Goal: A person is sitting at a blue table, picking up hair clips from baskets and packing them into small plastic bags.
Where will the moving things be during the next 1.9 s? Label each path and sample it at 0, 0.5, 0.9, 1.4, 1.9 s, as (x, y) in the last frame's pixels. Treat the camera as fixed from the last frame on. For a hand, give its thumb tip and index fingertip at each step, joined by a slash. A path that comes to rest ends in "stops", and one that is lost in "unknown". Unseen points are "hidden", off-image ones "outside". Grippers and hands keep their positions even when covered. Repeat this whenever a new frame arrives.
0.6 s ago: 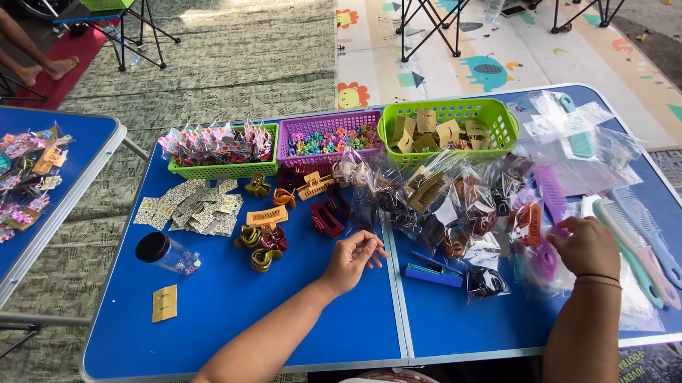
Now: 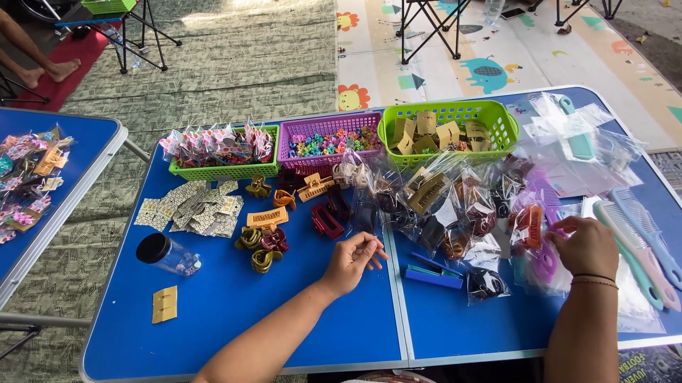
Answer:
small clear plastic bag: (556, 236) (563, 233) (587, 221) (608, 216) (398, 279)
left hand: (377, 245)/(383, 250) (378, 246)/(383, 250) (377, 245)/(383, 250) (377, 245)/(382, 250) (387, 259)/(387, 260)
right hand: (548, 238)/(557, 231) (560, 229)/(564, 227) (597, 210)/(603, 209) (626, 198)/(635, 201) (390, 251)/(373, 233)

